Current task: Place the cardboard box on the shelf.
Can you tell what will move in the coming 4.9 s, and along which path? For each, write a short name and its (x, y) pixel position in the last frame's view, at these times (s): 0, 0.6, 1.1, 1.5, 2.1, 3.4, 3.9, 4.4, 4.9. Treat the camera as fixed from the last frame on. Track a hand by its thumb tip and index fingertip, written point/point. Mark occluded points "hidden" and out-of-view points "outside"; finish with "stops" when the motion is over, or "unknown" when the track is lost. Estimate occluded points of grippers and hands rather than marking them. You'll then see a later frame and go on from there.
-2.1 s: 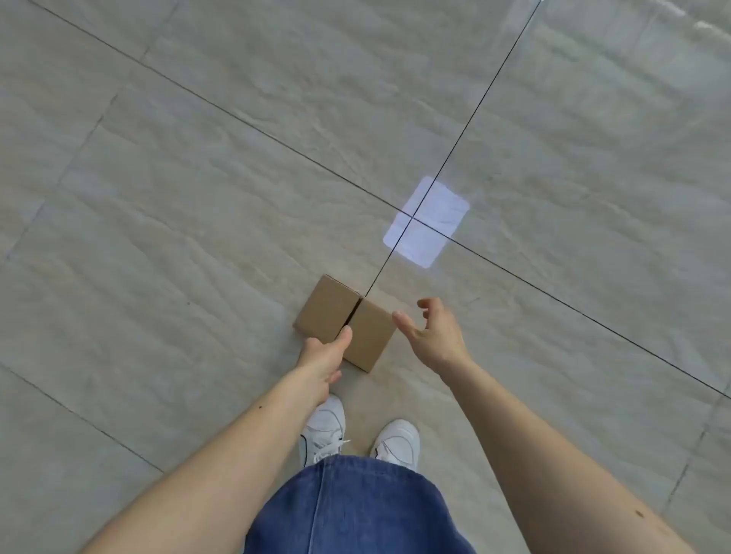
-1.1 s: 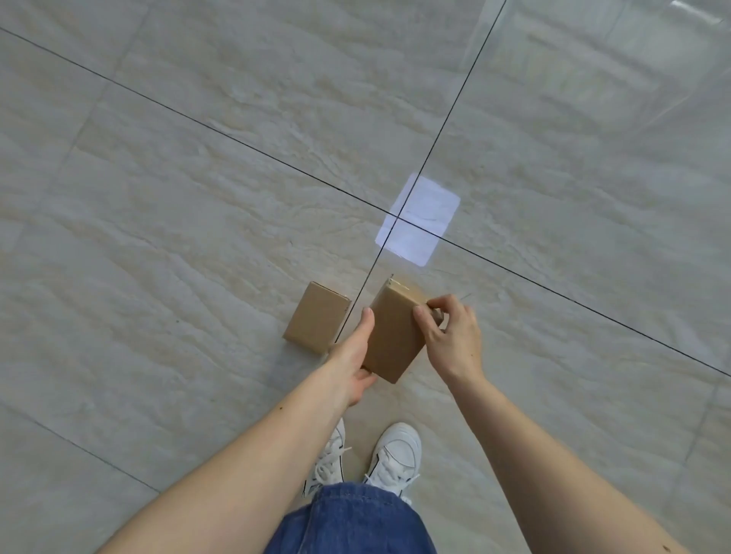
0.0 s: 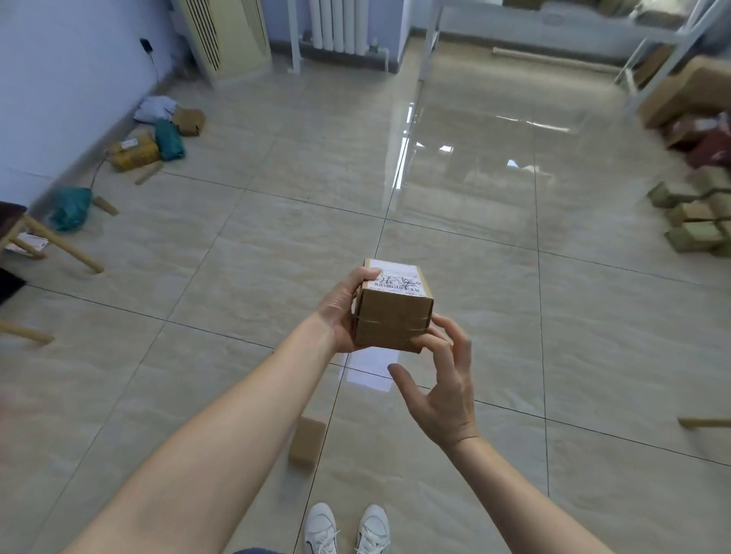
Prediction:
small cardboard box with white label: (393, 305) (408, 280) (411, 289) (410, 274) (434, 273) (444, 221) (500, 156) (568, 51) outside
left hand: (387, 276)/(400, 295) (416, 265)/(378, 247) (383, 249)/(373, 256) (382, 249)/(363, 251) (394, 251)/(396, 258) (418, 213)/(400, 208) (467, 150)/(459, 151) (544, 50)/(524, 54) outside
right hand: (395, 360)/(412, 338) (435, 288)/(431, 295) (458, 276)/(444, 276) (451, 269)/(456, 277) (496, 233)/(479, 241) (479, 231)/(472, 237) (529, 167)/(520, 177) (588, 66)/(573, 85) outside

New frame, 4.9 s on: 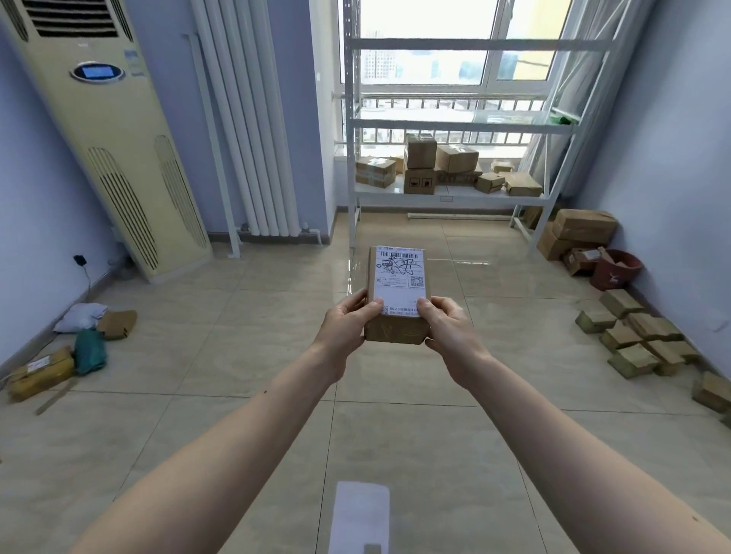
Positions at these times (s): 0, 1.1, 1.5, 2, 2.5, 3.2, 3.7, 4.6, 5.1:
small cardboard box with white label: (397, 294) (389, 171) (384, 149) (388, 128) (383, 115) (389, 108) stops
left hand: (383, 301)/(380, 289) (380, 166)/(376, 164) (376, 145)/(374, 141) (383, 124)/(380, 121) (379, 113)/(377, 112) (385, 104)/(383, 106) (385, 105)/(383, 108) (386, 113)/(380, 110) (385, 113)/(384, 108)
right hand: (418, 298)/(419, 298) (398, 168)/(400, 175) (392, 146)/(395, 153) (394, 124)/(395, 129) (388, 111)/(389, 117) (393, 104)/(393, 107) (392, 101)/(393, 108) (390, 110)/(398, 108) (391, 111)/(394, 109)

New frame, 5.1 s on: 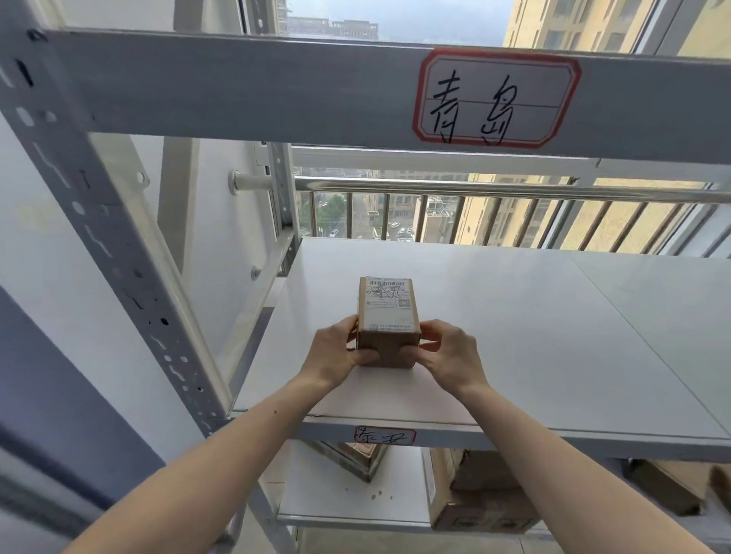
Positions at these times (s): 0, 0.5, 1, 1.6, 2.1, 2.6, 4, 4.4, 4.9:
small cardboard box with white label: (388, 320) (384, 296) (385, 293) (384, 294) (384, 294) (384, 294) hidden hidden hidden
left hand: (375, 354)/(372, 320) (370, 326)/(369, 298) (371, 327)/(367, 301) (355, 321)/(341, 308) (306, 354)/(299, 348) outside unknown
right hand: (403, 351)/(411, 328) (399, 321)/(404, 304) (395, 320)/(412, 298) (405, 325)/(415, 325) (350, 348)/(345, 356) (169, 543)/outside unknown

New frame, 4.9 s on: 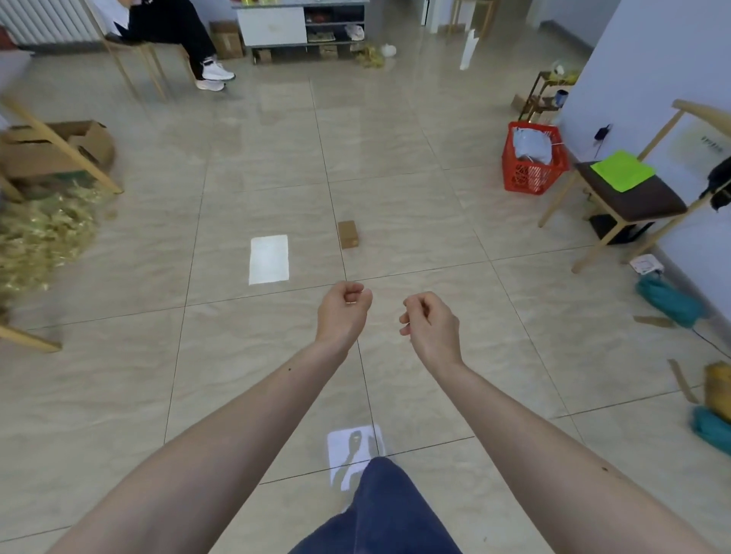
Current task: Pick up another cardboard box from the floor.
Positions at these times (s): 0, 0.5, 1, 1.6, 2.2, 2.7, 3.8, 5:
left hand: (366, 292)/(363, 289) (335, 193)/(333, 195) (307, 137)/(307, 140) (315, 94)/(316, 94) (323, 68)/(325, 69) (352, 68)/(352, 68) (364, 100)/(366, 104) (350, 231)/(361, 239)
right hand: (411, 300)/(403, 311) (366, 188)/(361, 199) (332, 135)/(328, 144) (334, 100)/(329, 106) (340, 78)/(336, 83) (354, 83)/(351, 86) (344, 109)/(346, 107) (345, 231)/(336, 242)

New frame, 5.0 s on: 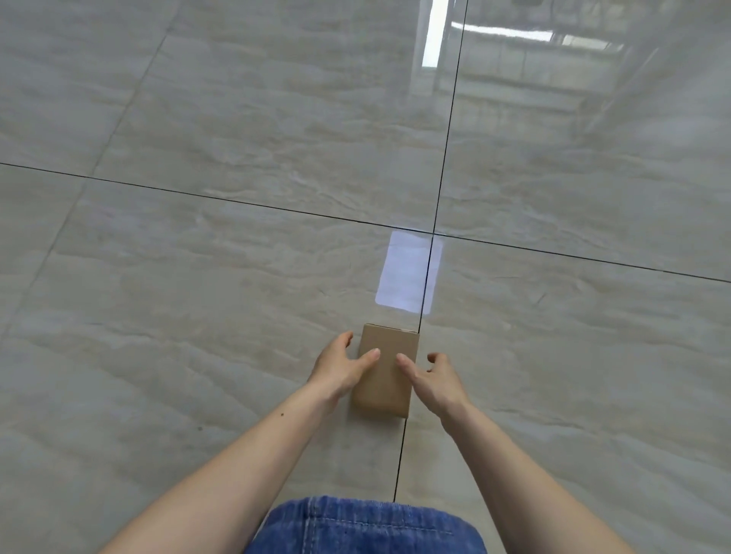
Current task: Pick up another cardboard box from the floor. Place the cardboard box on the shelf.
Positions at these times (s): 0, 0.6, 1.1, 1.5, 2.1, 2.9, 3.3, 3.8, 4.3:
small cardboard box with white label: (385, 370) (385, 364) (449, 360) hidden hidden hidden hidden hidden hidden
left hand: (379, 350)/(349, 332) (387, 346)/(370, 331) (440, 330)/(385, 289) unknown
right hand: (397, 353)/(428, 355) (394, 353)/(409, 351) (472, 344)/(484, 312) unknown

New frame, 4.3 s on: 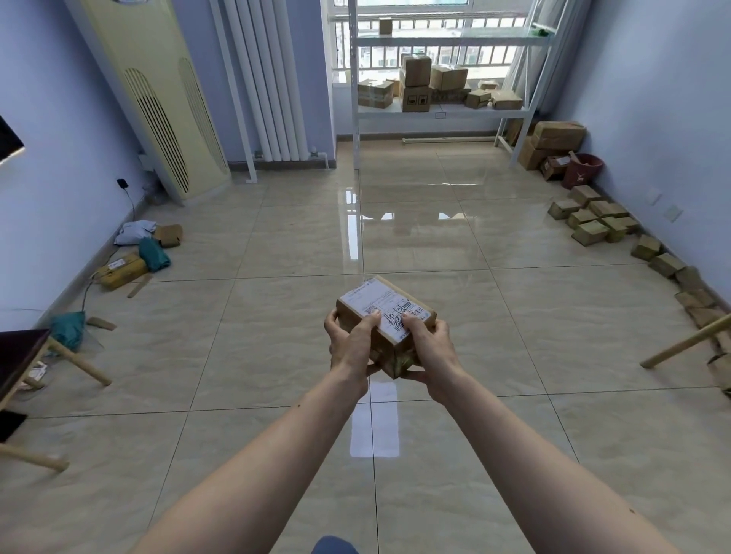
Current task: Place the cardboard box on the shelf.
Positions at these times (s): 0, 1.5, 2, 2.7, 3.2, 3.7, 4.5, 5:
small cardboard box with white label: (385, 323) (396, 322) (395, 327) (380, 304) (381, 258) (403, 197) (390, 127) (403, 92)
left hand: (381, 312)/(344, 308) (380, 308)/(369, 319) (376, 307)/(378, 321) (364, 297)/(361, 295) (364, 256)/(367, 252) (391, 190)/(387, 192) (380, 123)/(383, 123) (396, 88)/(397, 89)
right hand: (402, 315)/(415, 321) (410, 307)/(425, 317) (411, 302)/(415, 311) (391, 302)/(397, 296) (394, 254)/(402, 253) (414, 194)/(419, 194) (398, 127)/(403, 128) (410, 92)/(413, 93)

